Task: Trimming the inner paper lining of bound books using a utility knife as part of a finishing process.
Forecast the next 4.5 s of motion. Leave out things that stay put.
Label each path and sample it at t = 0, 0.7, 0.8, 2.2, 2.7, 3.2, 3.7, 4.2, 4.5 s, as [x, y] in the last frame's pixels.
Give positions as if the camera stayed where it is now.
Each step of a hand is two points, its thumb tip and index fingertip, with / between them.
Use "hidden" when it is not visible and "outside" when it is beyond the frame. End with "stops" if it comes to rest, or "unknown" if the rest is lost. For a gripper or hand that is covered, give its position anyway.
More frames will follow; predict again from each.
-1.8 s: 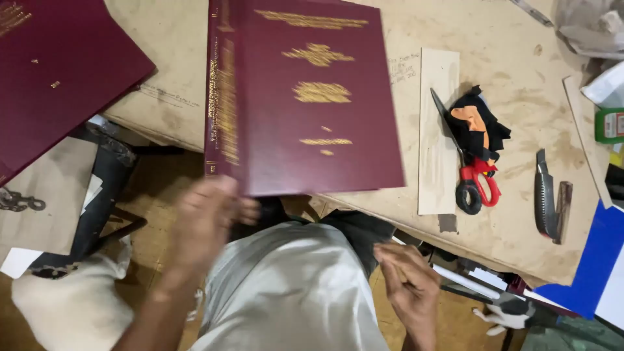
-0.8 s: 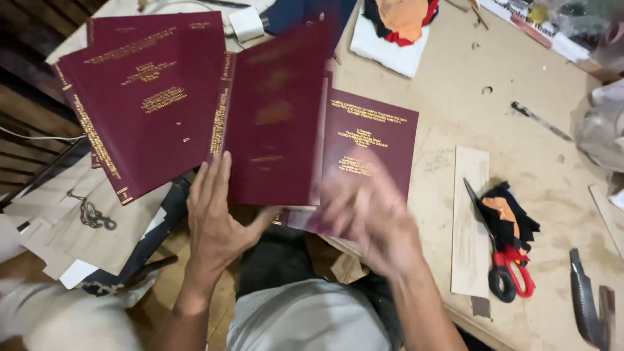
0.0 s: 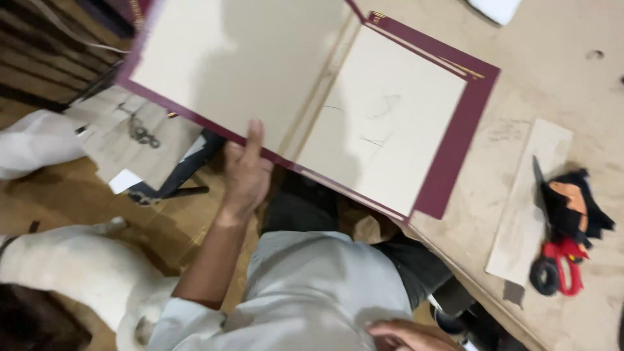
maroon hardcover book case with cream lining: [320, 93] [342, 103] [344, 108] [368, 125] [362, 73] [326, 163] [295, 186] [406, 166] [373, 166]
left hand: [254, 122]/[259, 109] [273, 158]/[268, 139] [268, 153]/[277, 138] [151, 140]/[205, 108] [298, 183]/[303, 150] [401, 259]/[414, 261] [369, 131]/[373, 111] [490, 114]/[511, 74] [420, 169]/[448, 133]
right hand: outside/[368, 327] [468, 223]/[474, 207] [468, 216]/[490, 199] [500, 186]/[509, 153] [484, 193]/[444, 165] [442, 177]/[435, 163] [379, 188]/[385, 165] [471, 193]/[470, 171] [615, 301]/outside

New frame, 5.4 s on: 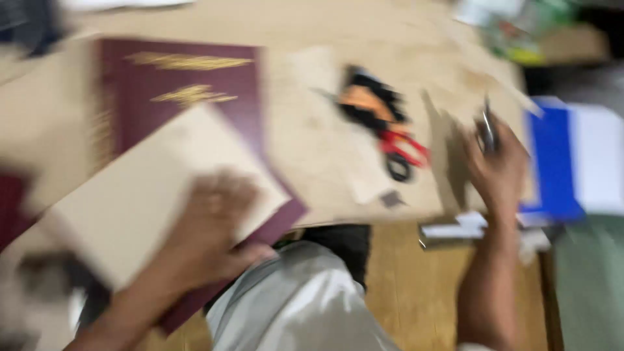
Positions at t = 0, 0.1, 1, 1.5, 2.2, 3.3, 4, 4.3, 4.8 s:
maroon hardcover book case with cream lining: [171, 210] [171, 208] [146, 203] [154, 207] [141, 212] [149, 207] [152, 207] [152, 209] [158, 210]
black and grey utility knife: [488, 132] [429, 162] [384, 179] [369, 180] [292, 225] [304, 233] [305, 234] [303, 234] [413, 189]
wide beige cardboard strip: [343, 127] [343, 127] [339, 118] [325, 127] [231, 183] [230, 177] [231, 178] [234, 177] [236, 182]
left hand: [259, 249]/[256, 191] [247, 263]/[260, 205] [237, 256]/[247, 209] [209, 272]/[226, 218] [196, 157]/[178, 120] [204, 160]/[188, 122] [227, 193]/[190, 121] [230, 190]/[194, 123] [236, 194]/[191, 116]
right hand: [468, 135]/[472, 124] [401, 179]/[422, 146] [367, 191]/[389, 161] [331, 203]/[377, 154] [273, 233]/[277, 199] [284, 235]/[285, 216] [283, 234]/[285, 215] [284, 235]/[285, 214] [388, 208]/[402, 172]

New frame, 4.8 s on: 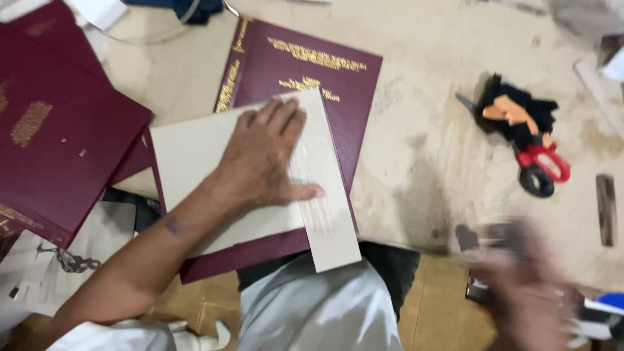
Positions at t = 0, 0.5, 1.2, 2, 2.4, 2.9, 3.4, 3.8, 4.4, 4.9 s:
maroon hardcover book case with cream lining: [252, 187] [246, 188] [244, 186] [236, 179] [233, 176] [235, 181] [241, 180] [246, 184] [278, 175] [302, 199]
black and grey utility knife: [509, 244] [388, 187] [332, 124] [345, 181] [356, 231] [358, 240] [390, 247] [416, 250] [525, 266] [458, 203]
wide beige cardboard strip: [320, 180] [320, 179] [316, 177] [317, 172] [318, 172] [316, 175] [312, 175] [319, 201] [423, 188] [335, 185]
left hand: [322, 193]/[304, 109] [323, 206]/[310, 112] [323, 205]/[311, 110] [326, 214]/[316, 112] [322, 211]/[314, 114] [323, 212]/[314, 114] [318, 211]/[302, 104] [297, 134]/[274, 85] [262, 103]/[242, 128] [268, 137]/[269, 117]
right hand: [474, 255]/[496, 222] [387, 210]/[396, 177] [338, 147]/[340, 111] [352, 206]/[352, 171] [365, 275]/[366, 228] [367, 285]/[368, 238] [360, 258]/[368, 256] [385, 261]/[392, 251] [492, 255]/[494, 247] [421, 207]/[423, 203]

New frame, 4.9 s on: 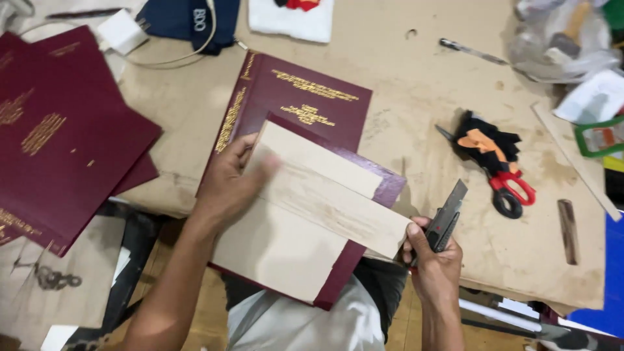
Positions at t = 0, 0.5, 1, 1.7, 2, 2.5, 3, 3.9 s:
maroon hardcover book case with cream lining: [304, 214] [302, 211] [269, 191] [271, 176] [271, 189] [314, 207] [319, 216] [314, 217]
black and grey utility knife: [444, 222] [443, 193] [399, 18] outside [427, 16] [433, 199] [452, 188] [447, 185]
wide beige cardboard strip: [333, 203] [323, 178] [297, 155] [296, 157] [298, 156] [330, 183] [336, 181] [337, 181]
left hand: [278, 157]/[277, 140] [270, 167]/[264, 137] [246, 133]/[236, 106] [245, 133]/[238, 113] [247, 130]/[240, 112] [273, 168]/[266, 137] [272, 169]/[268, 145] [273, 169]/[269, 142]
right hand: [411, 226]/[412, 222] [414, 198]/[415, 194] [414, 39]/[416, 34] outside [412, 19]/[407, 31] [399, 204]/[405, 205] [413, 191]/[424, 190] [412, 187]/[421, 187]

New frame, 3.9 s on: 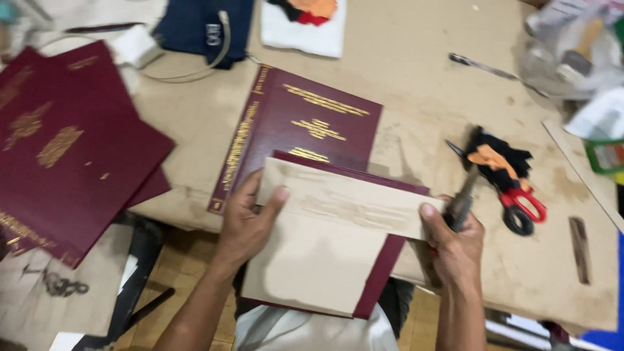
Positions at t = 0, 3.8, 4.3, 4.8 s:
left hand: [286, 187]/[282, 159] [282, 197]/[276, 162] [282, 198]/[276, 163] [274, 197]/[266, 164]

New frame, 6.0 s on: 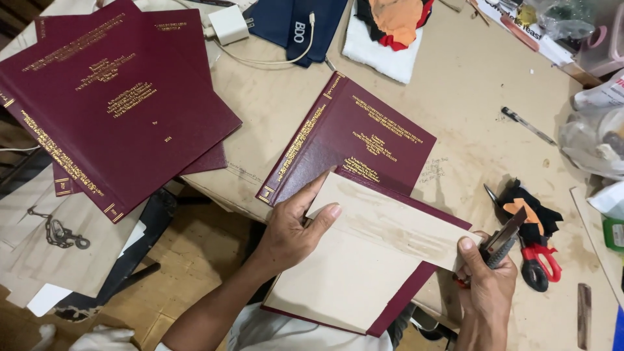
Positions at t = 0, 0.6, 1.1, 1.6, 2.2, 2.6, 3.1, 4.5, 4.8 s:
left hand: [337, 208]/[331, 168] [335, 210]/[330, 168] [339, 215]/[341, 180] [342, 213]/[338, 177] [343, 214]/[338, 171] [341, 214]/[337, 172] [339, 216]/[334, 172] [338, 215]/[332, 173] [331, 212]/[325, 177]

